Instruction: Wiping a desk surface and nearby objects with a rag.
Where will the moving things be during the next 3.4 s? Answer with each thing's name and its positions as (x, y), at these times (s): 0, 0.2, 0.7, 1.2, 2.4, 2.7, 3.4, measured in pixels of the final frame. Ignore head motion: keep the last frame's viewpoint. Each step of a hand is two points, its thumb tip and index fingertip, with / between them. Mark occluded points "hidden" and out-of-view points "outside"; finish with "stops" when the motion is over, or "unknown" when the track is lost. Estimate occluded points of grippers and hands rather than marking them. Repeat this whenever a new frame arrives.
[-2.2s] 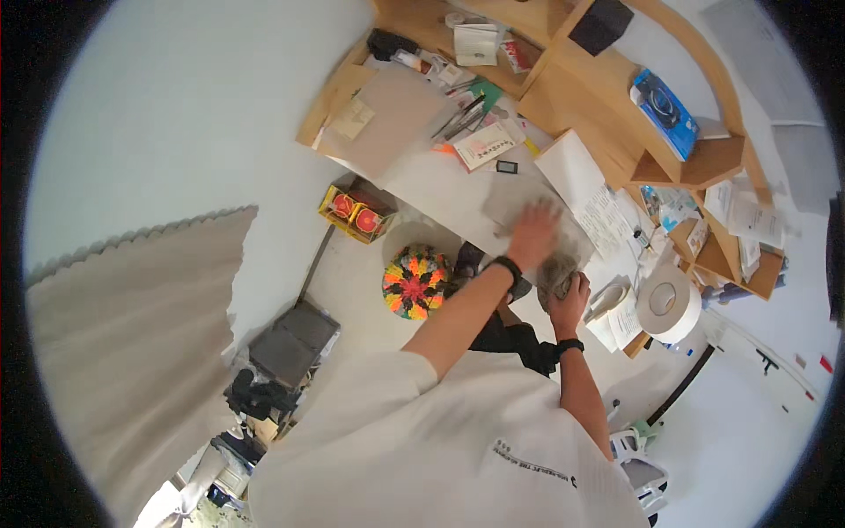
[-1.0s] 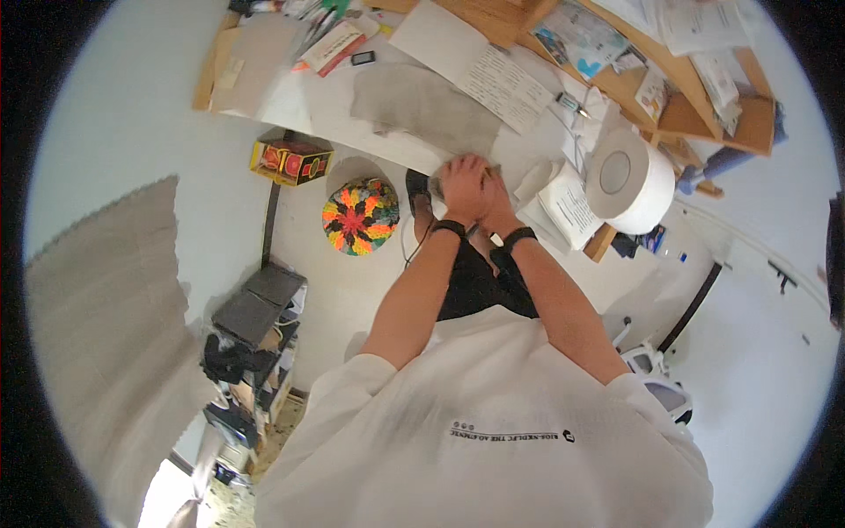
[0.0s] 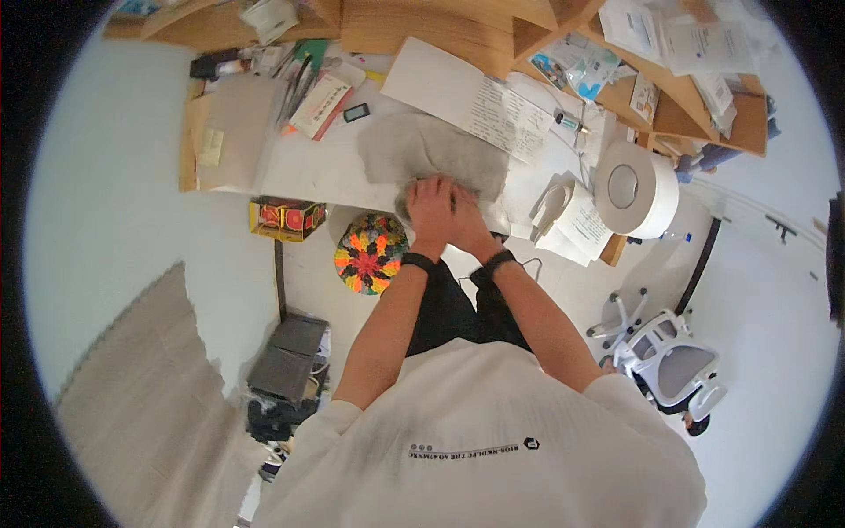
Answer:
bunched grey rag: (430, 202) (447, 212) (445, 212) (444, 214) (450, 212) (448, 211) hidden
notebook with brown cover: (471, 100) (471, 100) (471, 100) (490, 124) (479, 130) stops
right hand: (432, 221)/(435, 189) (477, 234)/(485, 200) (525, 152)/(540, 156) (556, 166)/(560, 171) (561, 151)/(573, 147) (560, 157)/(569, 153) (559, 163)/(564, 163)

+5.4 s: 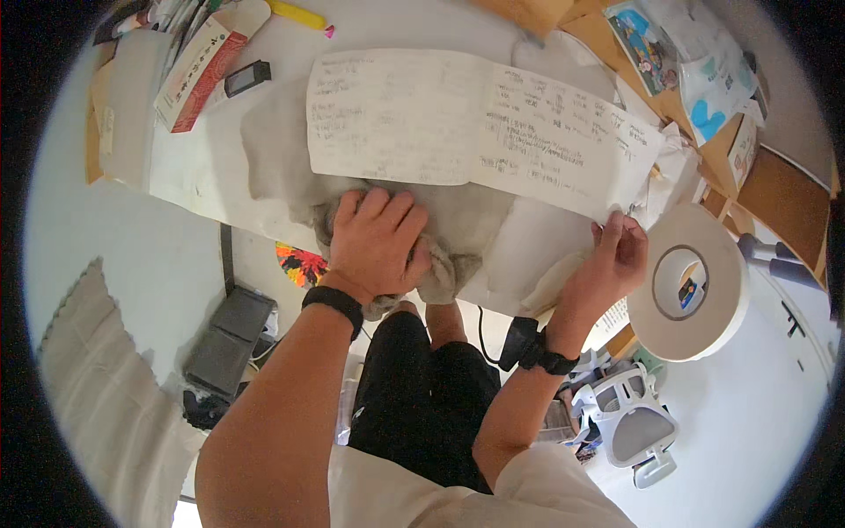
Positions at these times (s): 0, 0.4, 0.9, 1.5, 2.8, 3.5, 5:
bunched grey rag: (396, 251) (394, 246) (392, 246) (440, 261) (396, 251) (395, 247) (392, 254)
notebook with brown cover: (478, 121) (477, 120) (476, 117) (457, 126) stops
right hand: (618, 214)/(613, 217) (618, 210)/(613, 212) (623, 211)/(622, 214) (303, 204)/(304, 180) (567, 210)/(593, 200) (582, 198)/(593, 198) (569, 209)/(594, 199)

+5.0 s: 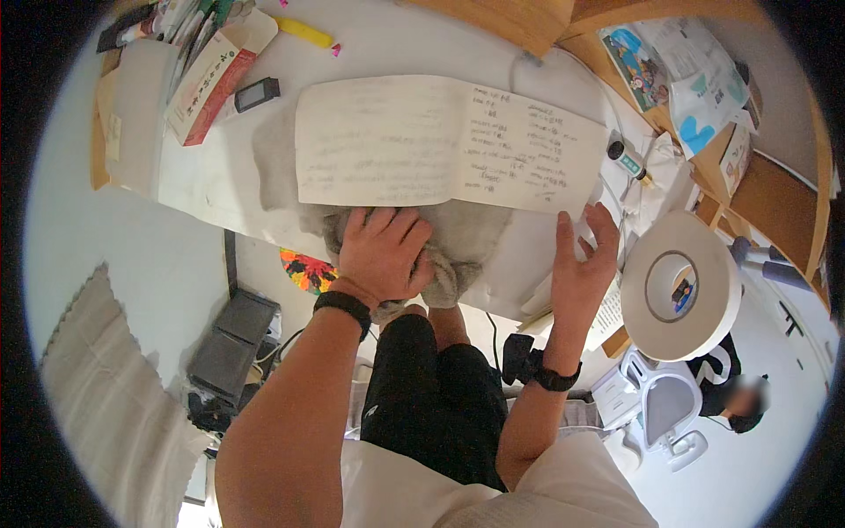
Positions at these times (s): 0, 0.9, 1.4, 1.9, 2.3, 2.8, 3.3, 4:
bunched grey rag: (403, 264) (341, 236) (402, 263) stops
right hand: (568, 220)/(591, 210) (366, 229)/(358, 195) (559, 218)/(600, 206) (559, 212)/(593, 205) (495, 210)/(514, 194) (562, 196)/(605, 186) (556, 208)/(593, 198) (525, 181)/(564, 165)

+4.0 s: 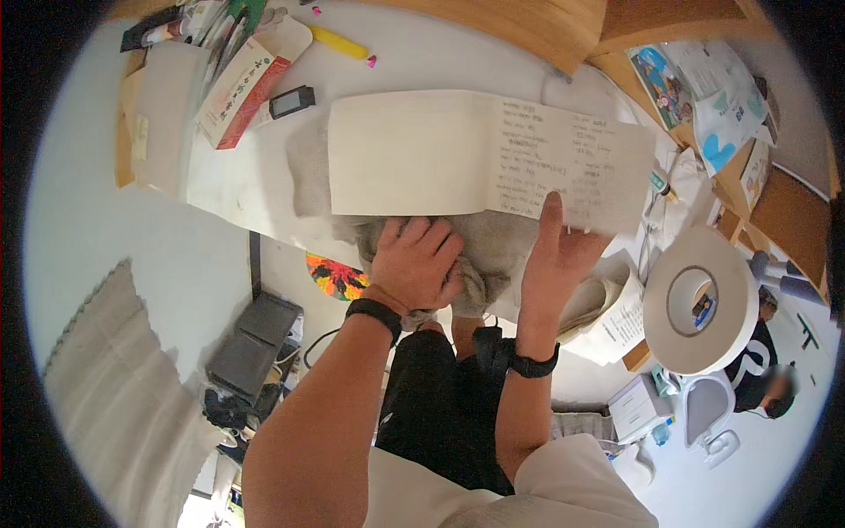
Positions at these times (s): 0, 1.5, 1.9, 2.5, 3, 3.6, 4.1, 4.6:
bunched grey rag: (433, 271) (427, 269) (371, 244) (430, 269) stops
notebook with brown cover: (490, 153) (488, 152) (479, 156) (489, 152) (499, 152) (493, 153) (492, 153) (506, 145)
right hand: (552, 196)/(589, 179) (582, 210)/(598, 202) (398, 248)/(388, 203) (593, 211)/(629, 205) (599, 206)/(621, 196) (585, 214)/(622, 199) (594, 215)/(625, 207) (508, 230)/(504, 203)

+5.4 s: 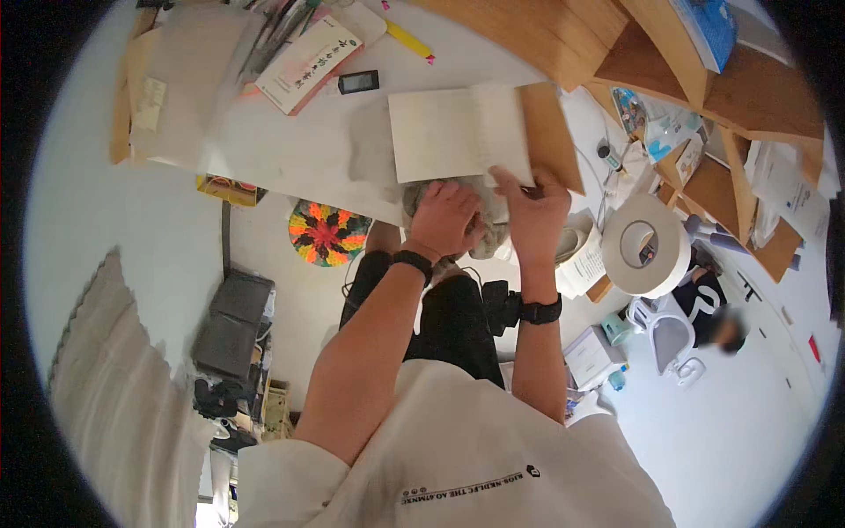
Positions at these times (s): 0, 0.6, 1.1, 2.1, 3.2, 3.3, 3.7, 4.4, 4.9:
bunched grey rag: (456, 222) (456, 220) (451, 219) (441, 215) (457, 213) (452, 210) (377, 222) (383, 202) (273, 155)
notebook with brown cover: (486, 135) (497, 121) (483, 144) (453, 124) (569, 149) stops
left hand: (477, 224)/(474, 200) (473, 218)/(470, 197) (467, 210)/(463, 190) (458, 208)/(453, 187) (469, 196)/(461, 180) (471, 189)/(462, 175) (343, 200)/(350, 197) (399, 212)/(365, 192) (271, 148)/(254, 133)
right hand: (499, 174)/(509, 177) (578, 173)/(577, 163) (595, 200)/(588, 177) (500, 132)/(532, 122) (473, 247)/(492, 207) (460, 244)/(485, 204) (391, 240)/(380, 187) (400, 215)/(394, 182) (281, 172)/(260, 132)

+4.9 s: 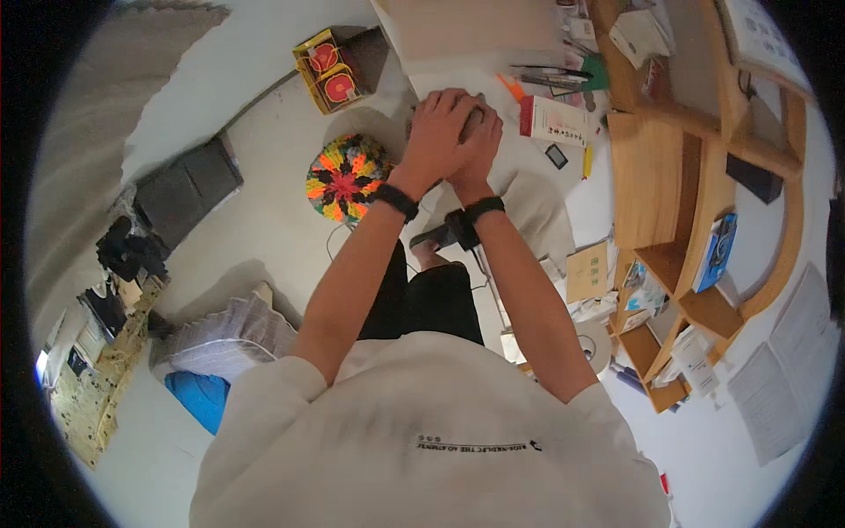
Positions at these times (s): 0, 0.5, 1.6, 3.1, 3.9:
bunched grey rag: (462, 125) (456, 127) (455, 151) (439, 150) (438, 149)
orange highlighter pen: (511, 87) (511, 87) (519, 107) (522, 91) (514, 91)
left hand: (479, 126)/(476, 102) (491, 112)/(474, 110) (500, 107)/(514, 100) (516, 98)/(511, 101) (507, 98)/(503, 104)
right hand: (437, 135)/(466, 100) (445, 132)/(474, 111) (433, 161)/(465, 130) (434, 169)/(469, 126) (428, 175)/(463, 126)

